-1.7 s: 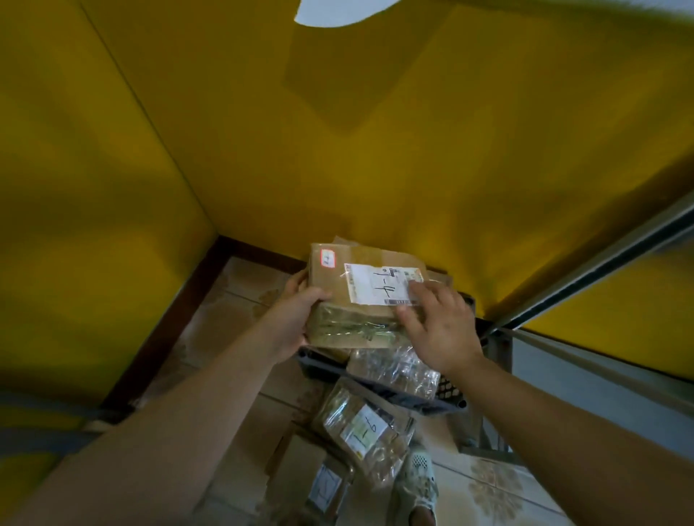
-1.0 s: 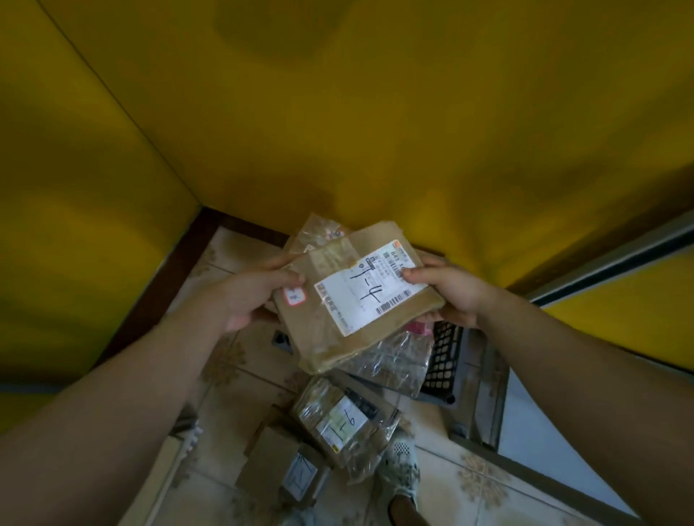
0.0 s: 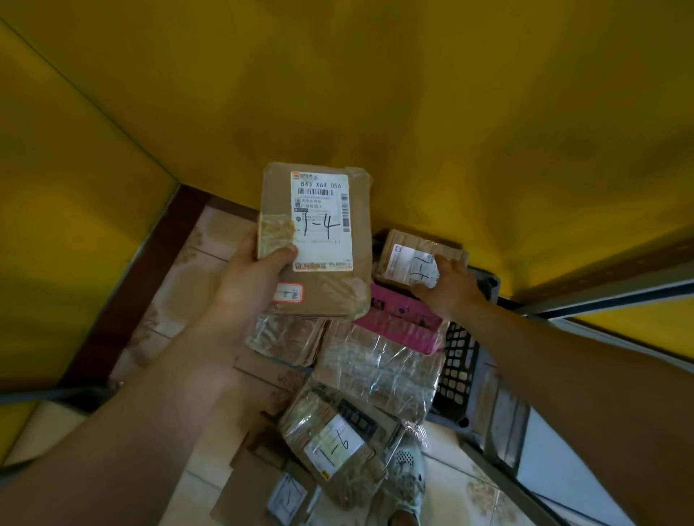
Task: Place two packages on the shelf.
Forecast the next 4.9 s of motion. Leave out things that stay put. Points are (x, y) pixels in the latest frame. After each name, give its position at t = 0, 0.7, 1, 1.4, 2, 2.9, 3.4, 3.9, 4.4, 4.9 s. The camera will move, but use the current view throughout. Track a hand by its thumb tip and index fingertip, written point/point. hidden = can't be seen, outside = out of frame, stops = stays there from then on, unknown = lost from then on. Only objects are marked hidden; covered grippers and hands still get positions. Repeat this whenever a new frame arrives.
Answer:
taped cardboard box marked 7-4: (316, 241) (310, 235) (313, 235) (320, 239) (326, 242) (218, 227) hidden hidden hidden hidden
ribbed cardboard box marked 7-5: (421, 264) (423, 267) (422, 266) (409, 262) (409, 261) (451, 268) hidden hidden hidden hidden
left hand: (291, 247)/(281, 223) (285, 243)/(279, 219) (290, 243)/(287, 222) (298, 246)/(293, 221) (301, 249)/(299, 229) (167, 227)/(161, 197) unknown
right hand: (407, 283)/(432, 259) (423, 281)/(471, 256) (429, 261)/(461, 274) (423, 260)/(446, 262) (423, 259)/(455, 248) (506, 273)/(593, 209) unknown

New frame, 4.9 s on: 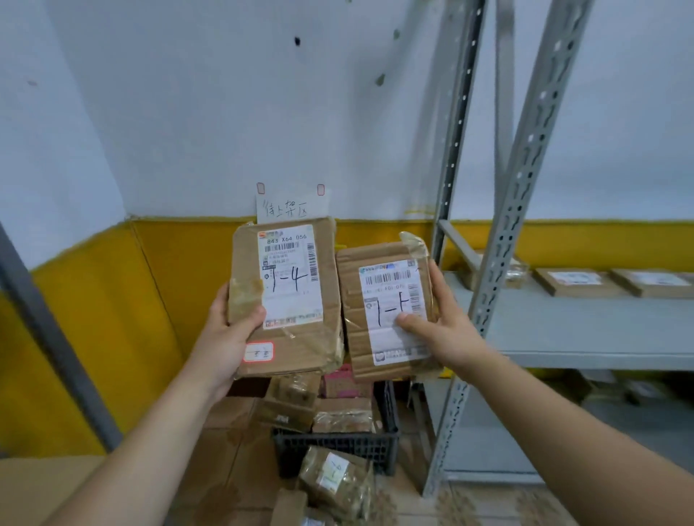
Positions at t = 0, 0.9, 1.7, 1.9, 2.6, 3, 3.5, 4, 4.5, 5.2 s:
taped cardboard box marked 7-4: (286, 298) (658, 331) (546, 315) (514, 326) (504, 334) (500, 334) (487, 326) (495, 327) (487, 327) (487, 321)
ribbed cardboard box marked 7-5: (388, 311) outside outside (662, 312) (616, 313) (619, 312) (620, 312) (616, 313) (618, 315) (675, 313)
left hand: (265, 309)/(240, 278) outside/(683, 291) (580, 304)/(558, 276) (548, 309)/(524, 287) (557, 306)/(525, 290) (573, 323)/(550, 299) (560, 322)/(539, 296) (567, 315)/(551, 299) (567, 307)/(534, 297) (668, 315)/(642, 295)
right hand: (393, 314)/(425, 259) outside outside (678, 310)/(687, 296) (622, 305)/(628, 289) (605, 305)/(600, 291) (607, 307)/(605, 294) (599, 297)/(596, 284) (607, 294)/(609, 285) outside

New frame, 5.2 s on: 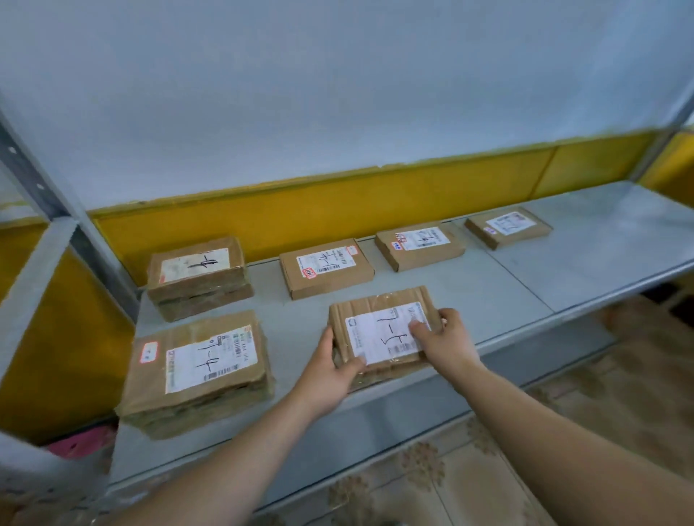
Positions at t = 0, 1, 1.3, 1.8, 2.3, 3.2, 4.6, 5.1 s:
ribbed cardboard box marked 7-5: (386, 334) (589, 256) (566, 249) (568, 253) (581, 255) (584, 255) hidden hidden
left hand: (365, 354)/(346, 316) (558, 259)/(541, 232) (542, 252)/(525, 232) (562, 258)/(542, 242) (579, 253)/(550, 240) (593, 268)/(573, 243) outside outside
right hand: (414, 321)/(433, 314) (636, 257)/(649, 247) (605, 247)/(613, 241) (597, 240)/(586, 240) (613, 273)/(598, 255) (615, 271)/(599, 256) outside outside

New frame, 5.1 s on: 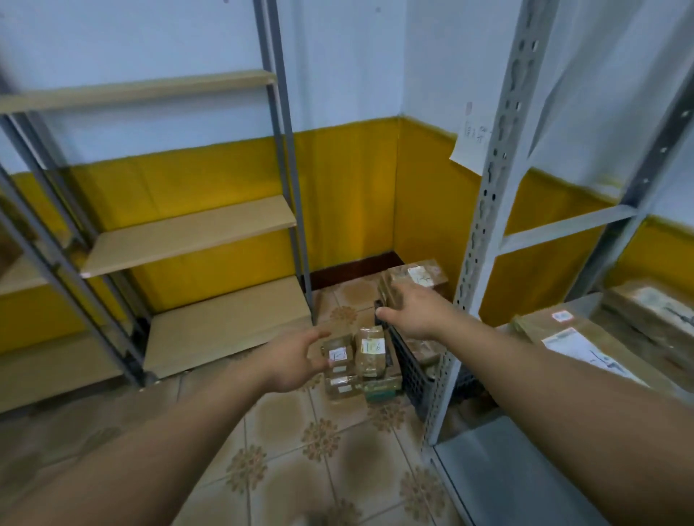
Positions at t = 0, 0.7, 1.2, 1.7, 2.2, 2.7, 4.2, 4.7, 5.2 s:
long tape-wrapped parcel marked 1-6: (371, 351) (371, 351) (371, 351) (372, 348) (374, 360) (372, 358) (347, 220) (309, 234) (266, 285)
small cardboard box with white label: hidden hidden (337, 289) (340, 326) (344, 330) (350, 332) (325, 186) (300, 189) (292, 224)
left hand: (336, 359)/(331, 325) (330, 289)/(329, 282) (331, 292)/(332, 289) (339, 332)/(340, 316) (347, 335)/(341, 318) (352, 332)/(346, 323) (316, 182)/(331, 157) (281, 203)/(309, 150) (268, 207)/(309, 193)
right hand: (373, 307)/(393, 277) (380, 268)/(386, 267) (374, 285)/(386, 293) (371, 337)/(390, 340) (372, 346)/(387, 354) (375, 348)/(377, 352) (333, 213)/(356, 207) (290, 226)/(320, 217) (247, 273)/(254, 264)

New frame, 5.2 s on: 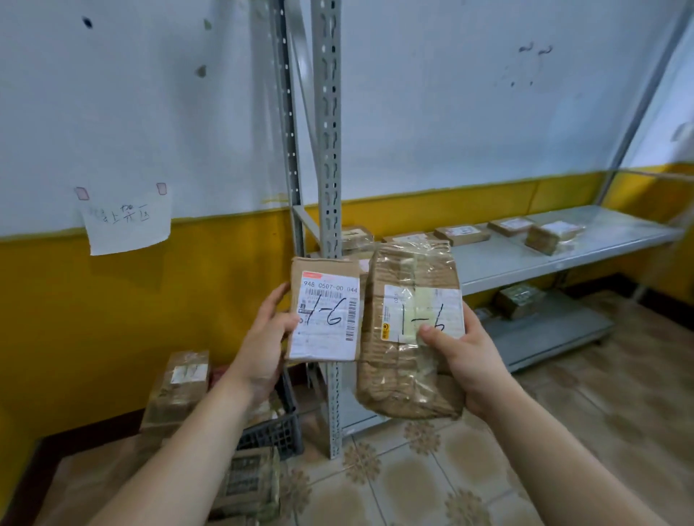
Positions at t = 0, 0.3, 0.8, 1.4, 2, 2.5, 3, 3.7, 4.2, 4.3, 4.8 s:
long tape-wrapped parcel marked 1-6: (413, 330) (522, 315) (651, 290) (552, 293) (479, 333) (425, 375) (409, 374) (395, 370) stops
small cardboard box with white label: (324, 311) (422, 300) (529, 283) (485, 305) (438, 347) (388, 388) (380, 376) (349, 363) (341, 355) stops
left hand: (306, 317)/(295, 281) (408, 307)/(406, 277) (518, 280)/(514, 266) (477, 301)/(473, 291) (432, 346)/(427, 335) (385, 386)/(378, 379) (392, 380)/(374, 370) (348, 369)/(347, 355) (342, 360)/(339, 347) (344, 360)/(339, 347) (368, 383)/(355, 375)
right hand: (419, 328)/(431, 301) (523, 318)/(536, 292) (648, 294)/(657, 278) (552, 299)/(560, 287) (479, 339)/(480, 327) (424, 378)/(424, 366) (407, 374)/(410, 362) (384, 375)/(386, 359) stops

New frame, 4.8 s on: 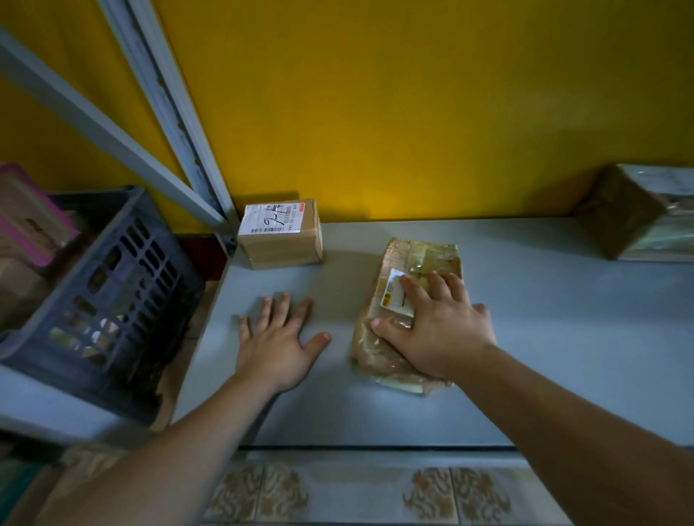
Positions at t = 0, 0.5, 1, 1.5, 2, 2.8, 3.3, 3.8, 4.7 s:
long tape-wrapped parcel marked 1-6: (410, 314) (418, 314) (482, 267) (461, 241) (461, 236) (474, 226) (474, 226) hidden hidden
left hand: (327, 328)/(307, 293) (324, 328)/(305, 294) (325, 328)/(302, 293) (324, 331)/(302, 293) (325, 331)/(303, 295) (419, 418)/(389, 340) unknown
right hand: (371, 318)/(402, 272) (389, 341)/(373, 288) (427, 282)/(444, 244) (407, 239)/(431, 221) (407, 234)/(430, 218) (521, 367)/(544, 316) unknown

